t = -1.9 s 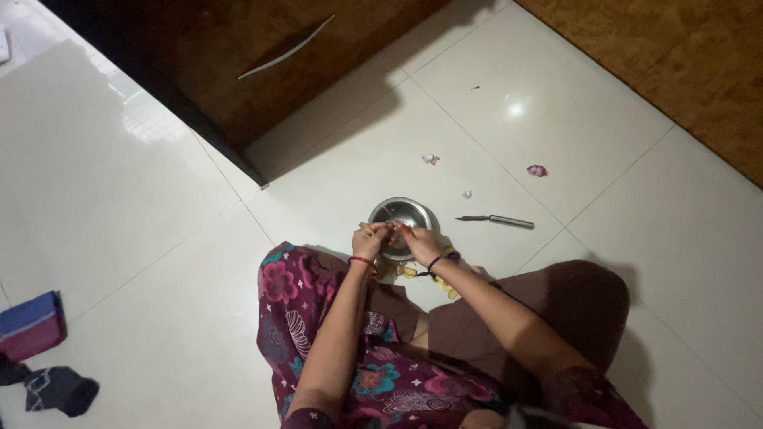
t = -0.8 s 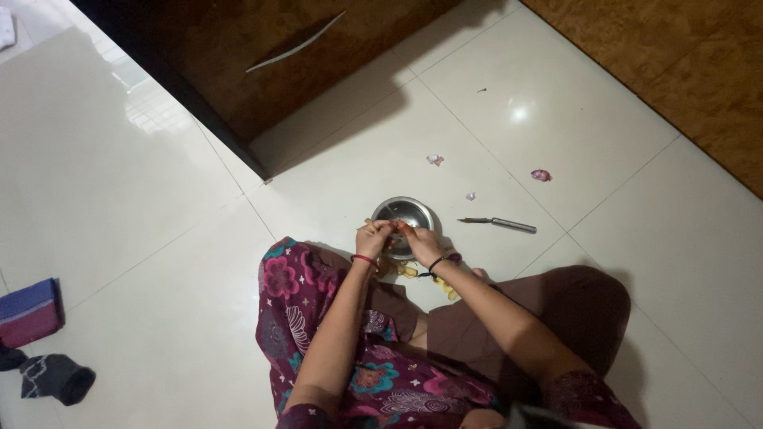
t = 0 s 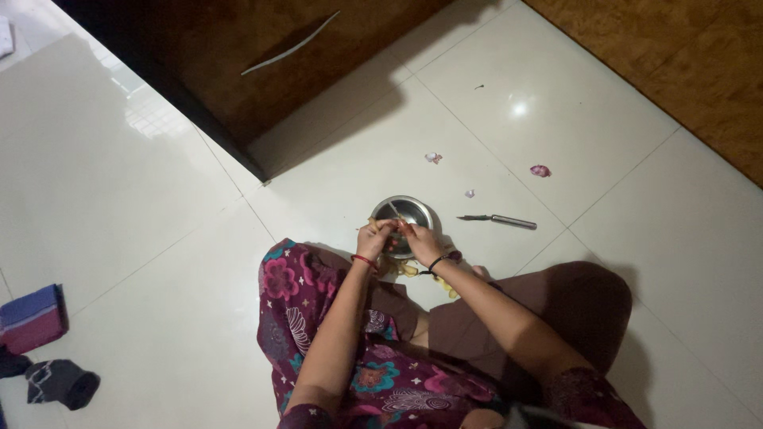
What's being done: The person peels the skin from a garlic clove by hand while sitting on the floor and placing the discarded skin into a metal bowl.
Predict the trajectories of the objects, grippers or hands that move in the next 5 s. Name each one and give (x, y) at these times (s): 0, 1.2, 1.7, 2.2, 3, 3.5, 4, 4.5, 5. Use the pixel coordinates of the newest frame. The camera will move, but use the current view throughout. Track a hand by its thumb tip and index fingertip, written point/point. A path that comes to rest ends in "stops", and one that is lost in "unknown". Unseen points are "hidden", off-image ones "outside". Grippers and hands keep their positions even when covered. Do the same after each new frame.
right hand: (403, 222)/(401, 229) (401, 224)/(400, 232) (401, 220)/(399, 232) (403, 223)/(402, 231) (402, 222)/(400, 235) (402, 223)/(399, 230) (400, 218)/(407, 242) (401, 219)/(407, 244) (405, 220)/(412, 235)

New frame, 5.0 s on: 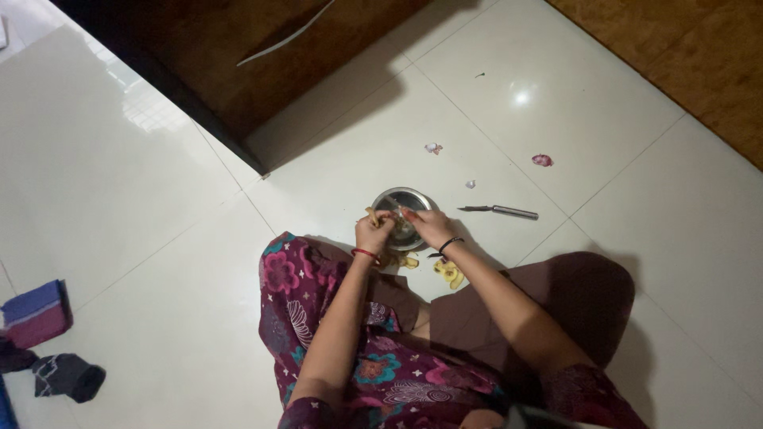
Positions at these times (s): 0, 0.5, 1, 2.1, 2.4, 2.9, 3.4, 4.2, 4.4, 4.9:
small kitchen knife with flat steel blade: (404, 210) (404, 213) (409, 209) (408, 199) (415, 196) (423, 198) (416, 201) (401, 208) stops
pale yellow garlic piece: (379, 217) (378, 217) (379, 216) (400, 215) (402, 217) (398, 215) (400, 217) (386, 219) stops
right hand: (405, 212)/(413, 228) (407, 205)/(420, 223) (399, 217)/(423, 220) (404, 213)/(407, 206) (407, 211)/(406, 206) (409, 213)/(410, 208) (409, 209)/(404, 210) (403, 214)/(404, 220) stops

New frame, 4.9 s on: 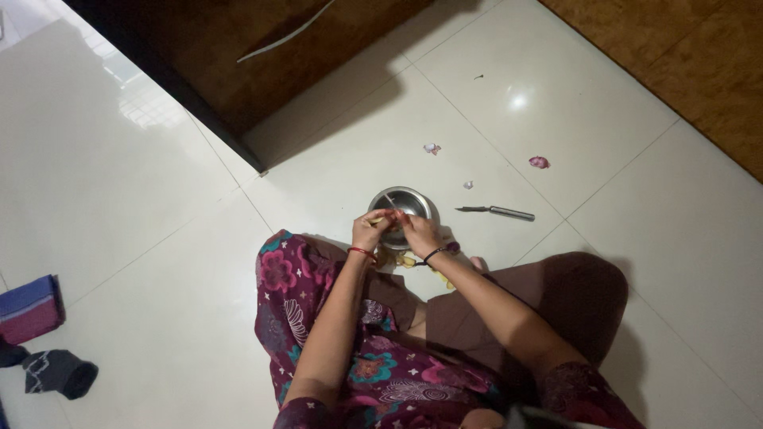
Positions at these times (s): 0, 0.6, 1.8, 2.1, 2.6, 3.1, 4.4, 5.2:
right hand: (399, 211)/(397, 220) (398, 212)/(395, 224) (403, 210)/(403, 223) (399, 215)/(396, 218) (397, 207)/(400, 218) (394, 205)/(400, 219) (399, 208)/(413, 208) (394, 207)/(409, 202)

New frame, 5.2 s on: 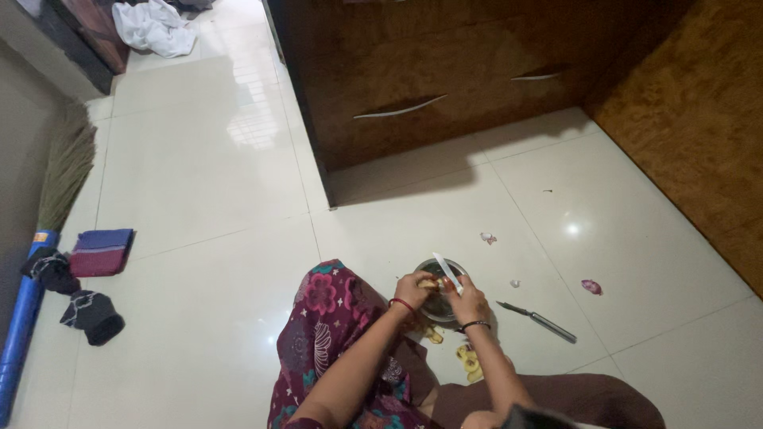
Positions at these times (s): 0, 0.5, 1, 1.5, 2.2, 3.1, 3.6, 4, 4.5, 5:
right hand: (444, 280)/(459, 280) (441, 278)/(443, 283) (444, 273)/(439, 279) (442, 277)/(441, 285) (443, 278)/(441, 283) (447, 285)/(444, 291) stops

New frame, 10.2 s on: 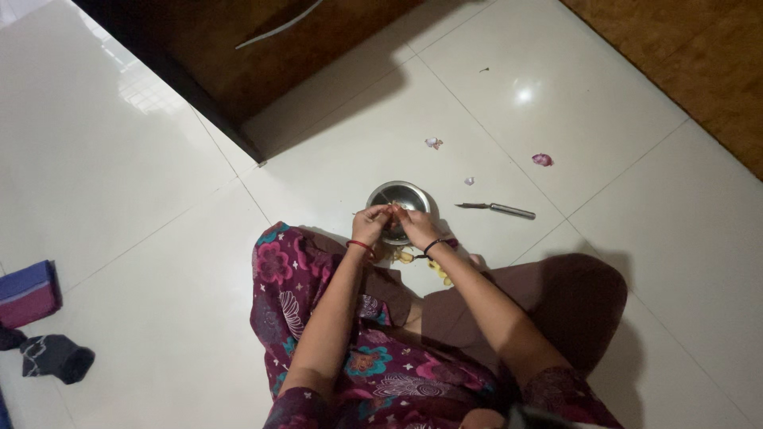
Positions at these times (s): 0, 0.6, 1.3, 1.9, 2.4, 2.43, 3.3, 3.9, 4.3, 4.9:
right hand: (398, 206)/(394, 220) (402, 204)/(399, 217) (398, 209)/(418, 206) (402, 203)/(420, 207) (402, 211)/(411, 199) (400, 211)/(409, 200) (397, 207)/(402, 220) (402, 204)/(405, 217) (400, 204)/(402, 214) (399, 202)/(406, 225)

